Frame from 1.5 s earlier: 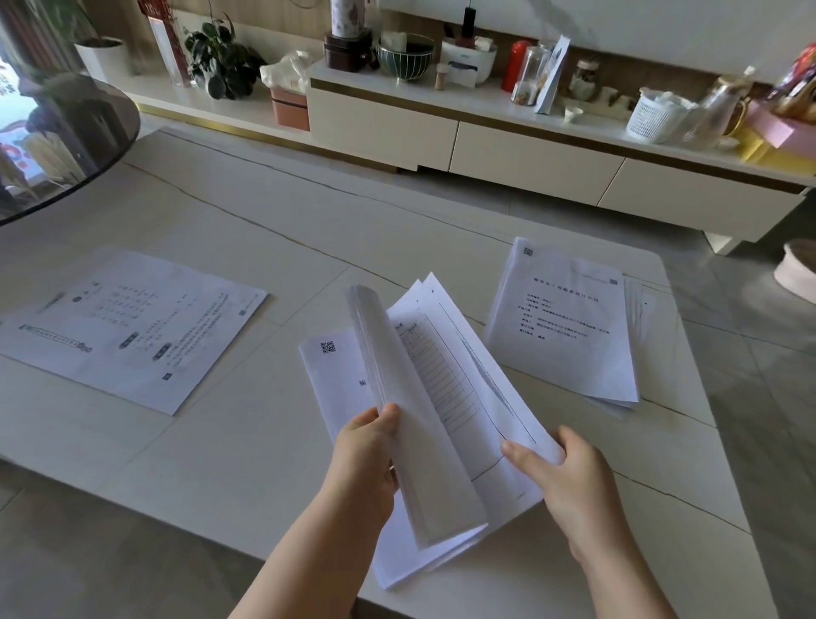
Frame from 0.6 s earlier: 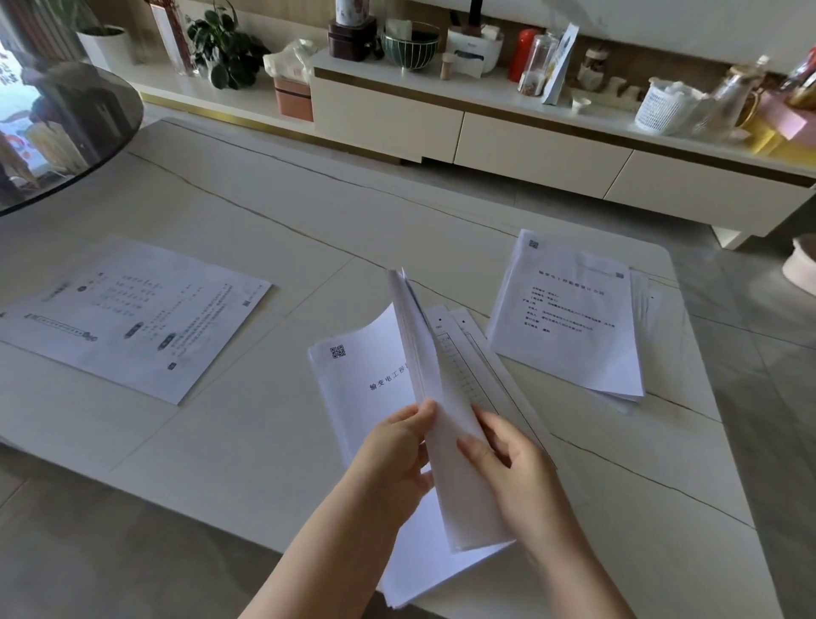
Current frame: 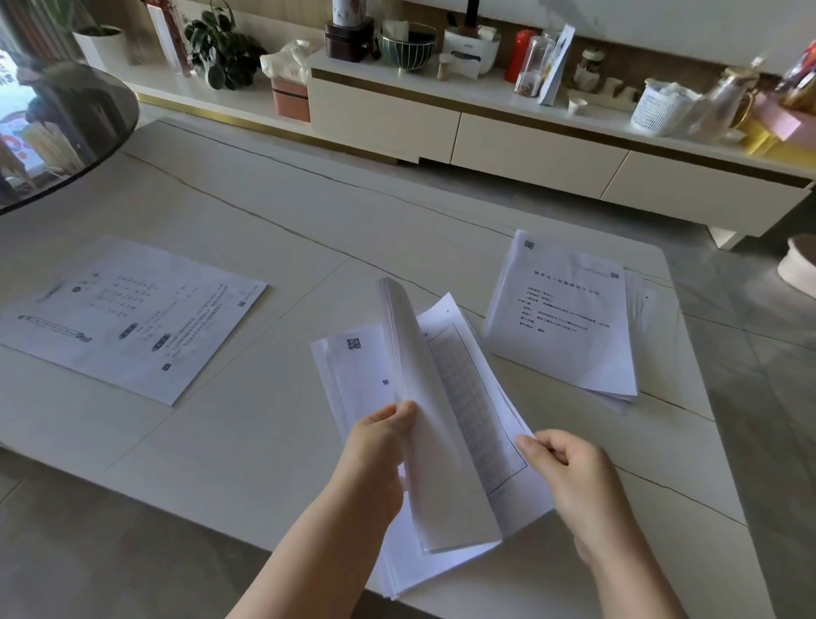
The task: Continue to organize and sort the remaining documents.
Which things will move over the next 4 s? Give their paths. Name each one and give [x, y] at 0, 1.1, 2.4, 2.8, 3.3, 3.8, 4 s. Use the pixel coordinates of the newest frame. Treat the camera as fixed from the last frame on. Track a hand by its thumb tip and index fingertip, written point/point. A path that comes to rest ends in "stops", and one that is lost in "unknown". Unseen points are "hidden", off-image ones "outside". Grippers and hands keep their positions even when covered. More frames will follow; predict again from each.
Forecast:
left hand: [416, 405]/[431, 408] [429, 403]/[450, 407] [426, 404]/[443, 411] [402, 409]/[397, 351] [449, 392]/[444, 406] [404, 403]/[402, 411] [414, 398]/[411, 409]
right hand: [518, 436]/[519, 461] [438, 437]/[451, 389] [495, 399]/[459, 411] [513, 426]/[504, 431] [463, 450]/[485, 457] [475, 431]/[500, 442] [476, 432]/[496, 439]

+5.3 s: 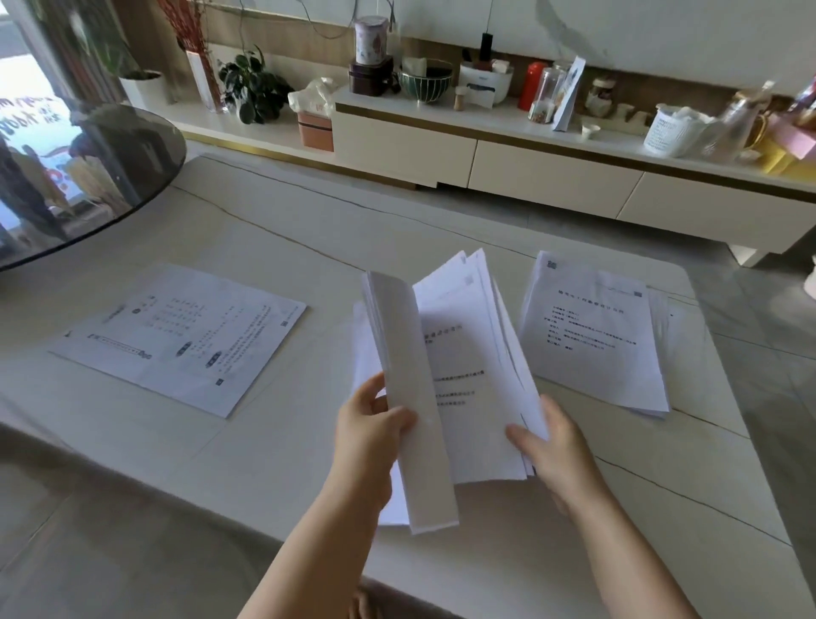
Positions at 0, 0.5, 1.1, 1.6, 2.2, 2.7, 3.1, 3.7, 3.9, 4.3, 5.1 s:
stack of printed documents: [408, 402] [350, 386] [403, 434] [487, 445] [498, 454] [497, 461] [474, 450] [506, 461] [504, 460] [505, 463] [505, 468]
bundle of contract pages: [469, 370] [416, 257] [403, 278] stops
left hand: [410, 423]/[413, 371] [366, 410]/[372, 352] [426, 402]/[440, 413] [514, 437]/[536, 443] [507, 428]/[520, 441] [466, 422]/[470, 386] [530, 427]/[506, 417] [481, 437]/[493, 414] [482, 421]/[487, 413] [522, 425]/[509, 446] [539, 425]/[519, 432]
right hand: [508, 428]/[507, 405] [444, 295]/[456, 281] [457, 396]/[464, 372] [513, 450]/[519, 415] [546, 420]/[520, 426] [571, 460]/[564, 466] [536, 458]/[528, 469] [597, 473]/[592, 457] [593, 473]/[578, 458] [522, 453]/[522, 416] [528, 457]/[555, 476]

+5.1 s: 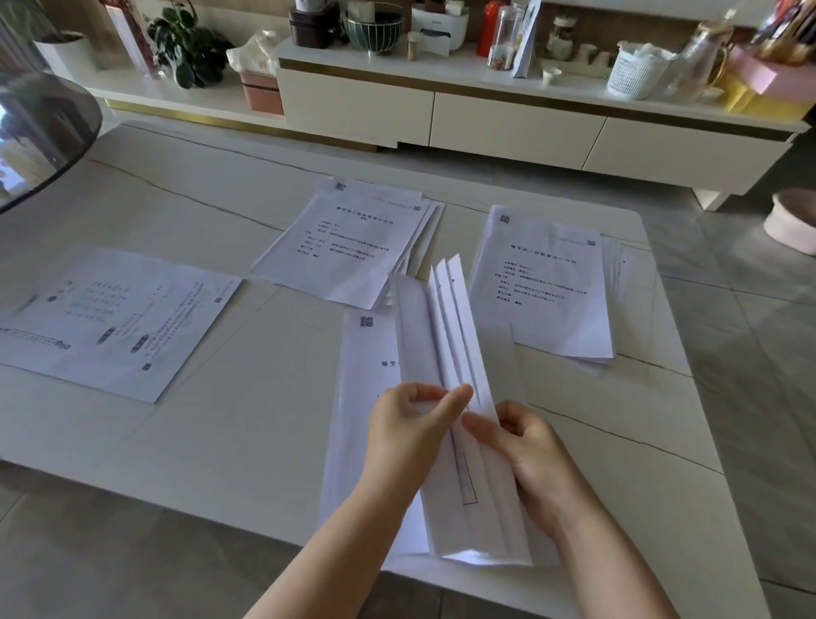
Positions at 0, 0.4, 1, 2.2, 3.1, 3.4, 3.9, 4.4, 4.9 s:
stack of printed documents: [433, 428] [430, 419] [422, 416] [424, 433] [416, 436] [416, 432] [420, 433] [419, 431] [422, 440]
left hand: [467, 381]/[450, 390] [428, 386]/[433, 386] [415, 389]/[393, 412] [413, 361]/[393, 409] [424, 376]/[417, 405] [400, 401]/[414, 359] [420, 389]/[415, 389] [401, 399]/[399, 346] [431, 399]/[416, 386]
right hand: [453, 414]/[484, 430] [481, 406]/[464, 409] [475, 401]/[467, 399] [458, 405]/[462, 383] [467, 410]/[461, 411] [485, 395]/[482, 422] [485, 398]/[492, 411] [500, 388]/[510, 411] [502, 387]/[511, 408]

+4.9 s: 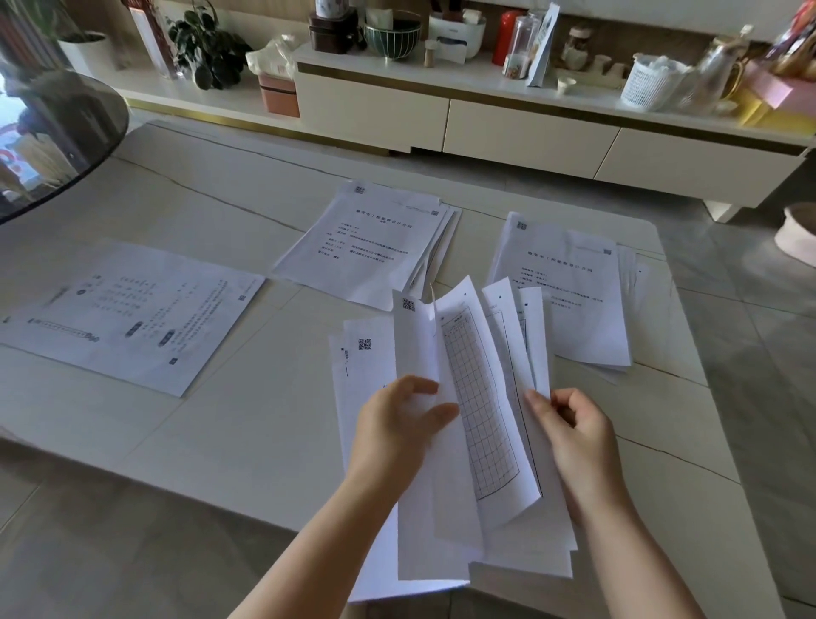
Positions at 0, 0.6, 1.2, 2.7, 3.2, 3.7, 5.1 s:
stack of printed documents: [446, 440] [438, 437] [418, 441] [397, 449] [338, 473] [347, 432] [391, 436]
sheet with dense text table: hidden hidden hidden [660, 337] [510, 356] hidden hidden
left hand: [456, 400]/[442, 386] [422, 419]/[436, 388] [477, 420]/[443, 383] [371, 411]/[387, 353] [250, 384]/[206, 289] [312, 397]/[322, 340] [366, 420]/[375, 384]
right hand: [525, 391]/[533, 411] [528, 403]/[521, 395] [492, 406]/[493, 406] [761, 388]/[757, 417] [603, 371]/[592, 375] [406, 396]/[397, 391] [467, 421]/[469, 418]

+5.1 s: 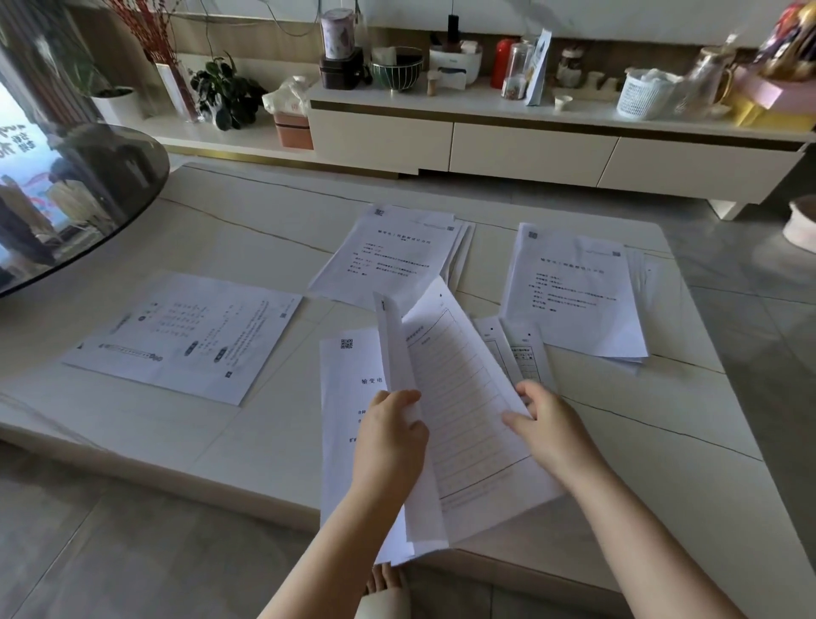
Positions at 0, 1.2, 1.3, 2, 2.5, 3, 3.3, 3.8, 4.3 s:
stack of printed documents: [431, 428] [466, 433] [465, 431] [452, 432] [452, 440] [428, 450] [439, 437] [430, 415] [441, 427]
sheet with printed grid form: hidden hidden hidden [496, 398] [493, 417] [504, 363] [502, 257] [424, 266] [421, 267]
left hand: [409, 413]/[413, 382] [468, 426]/[473, 384] [471, 429]/[474, 388] [447, 417]/[440, 376] [446, 430]/[437, 374] [406, 429]/[377, 356] [395, 419]/[380, 351] [394, 402]/[392, 368] [402, 411]/[407, 374]
right hand: [499, 412]/[501, 408] [594, 416]/[594, 398] [550, 427]/[550, 413] [504, 437]/[490, 434] [518, 467]/[516, 452] [586, 371]/[570, 363] [579, 299]/[573, 281] [460, 303]/[453, 283] [523, 359]/[523, 349]

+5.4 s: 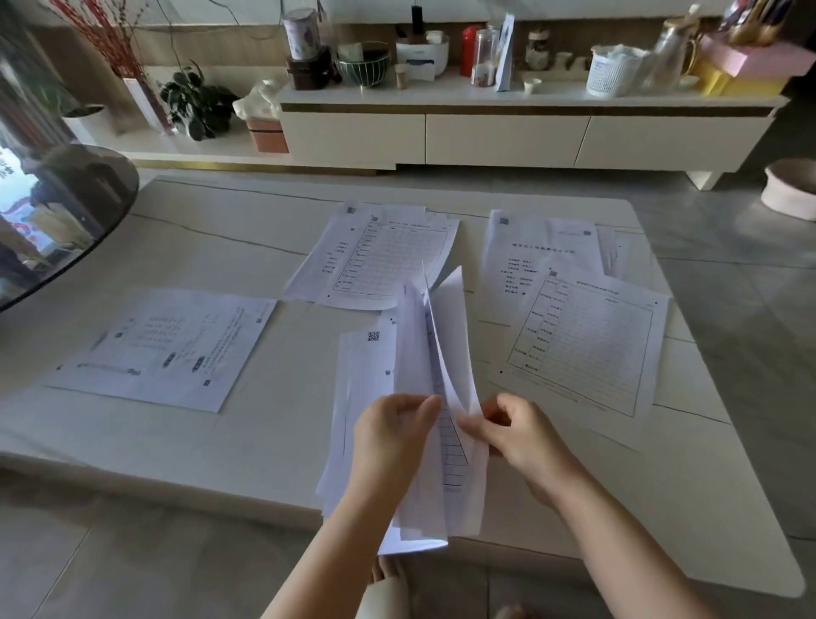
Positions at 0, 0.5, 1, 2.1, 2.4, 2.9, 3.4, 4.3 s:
stack of printed documents: [408, 421] [425, 429] [443, 430] [495, 436] [481, 440] [464, 428] [482, 424] [473, 435]
sheet with printed grid form: [587, 345] [587, 345] [587, 345] [704, 337] [624, 341] [541, 402] [589, 415] hidden
left hand: [436, 392]/[436, 396] [409, 400]/[410, 415] [450, 397]/[449, 412] [490, 393]/[488, 410] [469, 381]/[461, 401] [463, 374]/[453, 395] [502, 391]/[518, 387] [417, 425]/[387, 390]
right hand: [453, 414]/[469, 427] [494, 402]/[497, 399] [603, 403]/[688, 398] [760, 406]/[765, 420] [695, 402]/[700, 401] [584, 450]/[584, 420] [596, 399]/[592, 432] [562, 409]/[570, 399]

